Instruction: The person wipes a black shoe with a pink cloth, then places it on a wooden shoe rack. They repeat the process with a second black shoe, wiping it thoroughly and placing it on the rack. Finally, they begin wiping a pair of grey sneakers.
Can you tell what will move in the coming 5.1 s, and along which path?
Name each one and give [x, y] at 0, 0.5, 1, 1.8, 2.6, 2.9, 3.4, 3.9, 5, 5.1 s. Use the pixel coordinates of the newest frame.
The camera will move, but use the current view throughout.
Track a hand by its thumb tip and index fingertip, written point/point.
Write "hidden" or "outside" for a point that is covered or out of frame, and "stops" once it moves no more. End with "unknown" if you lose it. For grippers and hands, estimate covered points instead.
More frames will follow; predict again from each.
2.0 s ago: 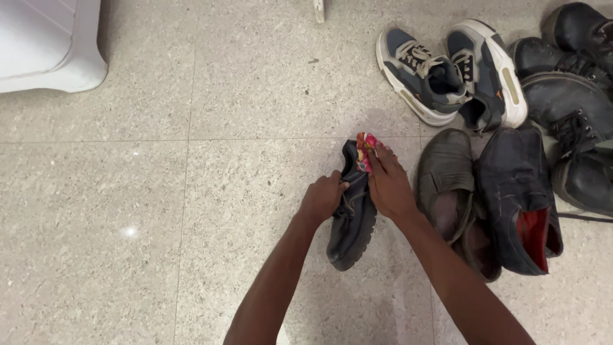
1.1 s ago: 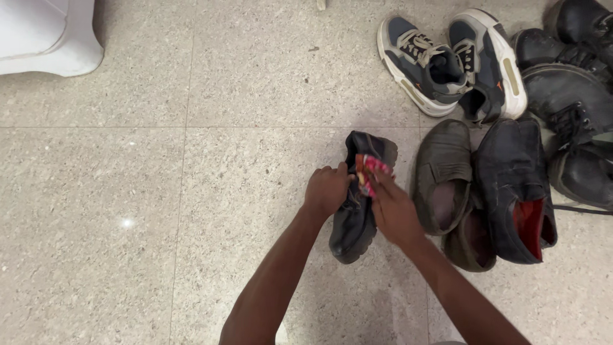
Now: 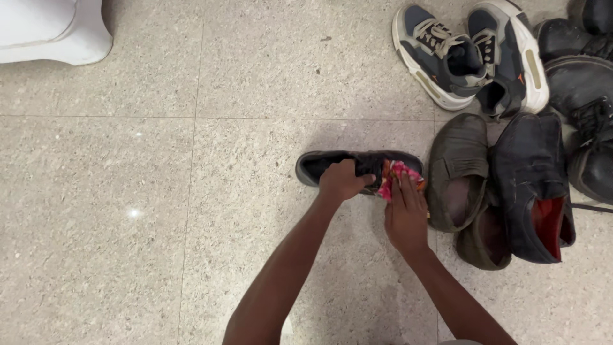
black lace-up shoe: [362, 171] [361, 172] [360, 174] [358, 172] [372, 168] [373, 165] [394, 145] [465, 33] hidden hidden
pink patterned cloth: [397, 179] [397, 169] [397, 175] [382, 195] [380, 213] [362, 212] hidden hidden hidden hidden
left hand: [376, 181]/[352, 175] [372, 179]/[351, 168] [372, 178]/[353, 169] [369, 173]/[351, 171] [359, 166]/[344, 167] [344, 173]/[345, 159] [379, 149]/[373, 149] outside unknown
right hand: [389, 203]/[395, 183] [396, 185]/[394, 165] [390, 192]/[389, 177] [379, 222]/[379, 201] [386, 199]/[380, 198] [350, 197]/[368, 195] [425, 166]/[430, 154] outside/[578, 4] unknown

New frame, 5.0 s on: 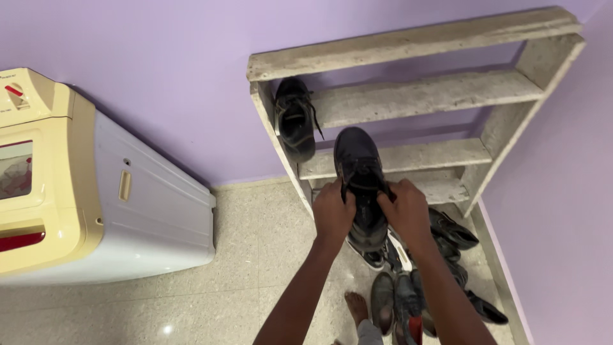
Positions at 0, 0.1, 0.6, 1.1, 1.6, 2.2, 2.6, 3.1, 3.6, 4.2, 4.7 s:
black lace-up shoe: [362, 188] [360, 171] [348, 141] [345, 129] [352, 121] [367, 111] [367, 111] [367, 111] hidden hidden hidden
pink patterned cloth: hidden hidden hidden [369, 154] [374, 158] [383, 157] [394, 209] [381, 262] [371, 270] [366, 285] hidden
left hand: [347, 192]/[344, 176] [345, 176]/[341, 161] [335, 136]/[331, 131] [338, 124]/[326, 114] [345, 142]/[339, 131] [364, 160]/[361, 153] [381, 226]/[379, 205] [370, 274]/[367, 251] [362, 277]/[361, 260] [359, 295]/[358, 277] [363, 301]/[363, 280]
right hand: [380, 196]/[385, 188] [378, 177]/[383, 172] [362, 136]/[366, 132] [365, 121]/[372, 117] [360, 159]/[374, 144] [372, 157]/[381, 143] [385, 218]/[385, 208] [377, 272]/[375, 261] [368, 276]/[367, 271] [363, 292]/[364, 287] [367, 295]/[367, 290]

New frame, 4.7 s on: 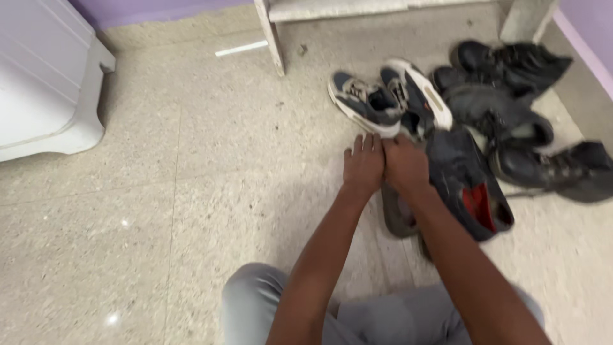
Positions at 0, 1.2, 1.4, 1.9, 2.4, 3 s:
pink patterned cloth: hidden [332, 252] [360, 229] [371, 224] [365, 230] [365, 225]
grey sneaker with white sole: [366, 103] [329, 190] [334, 199] [339, 212] [329, 230] [328, 222]
left hand: [380, 172]/[375, 133] [312, 209]/[301, 193] [328, 214]/[315, 207] [337, 215]/[319, 212] [328, 232]/[306, 235] [331, 223]/[309, 224]
right hand: [387, 155]/[386, 145] [313, 237]/[316, 232] [354, 217]/[356, 206] [371, 228]/[382, 215] [368, 238]/[367, 224] [371, 226]/[371, 215]

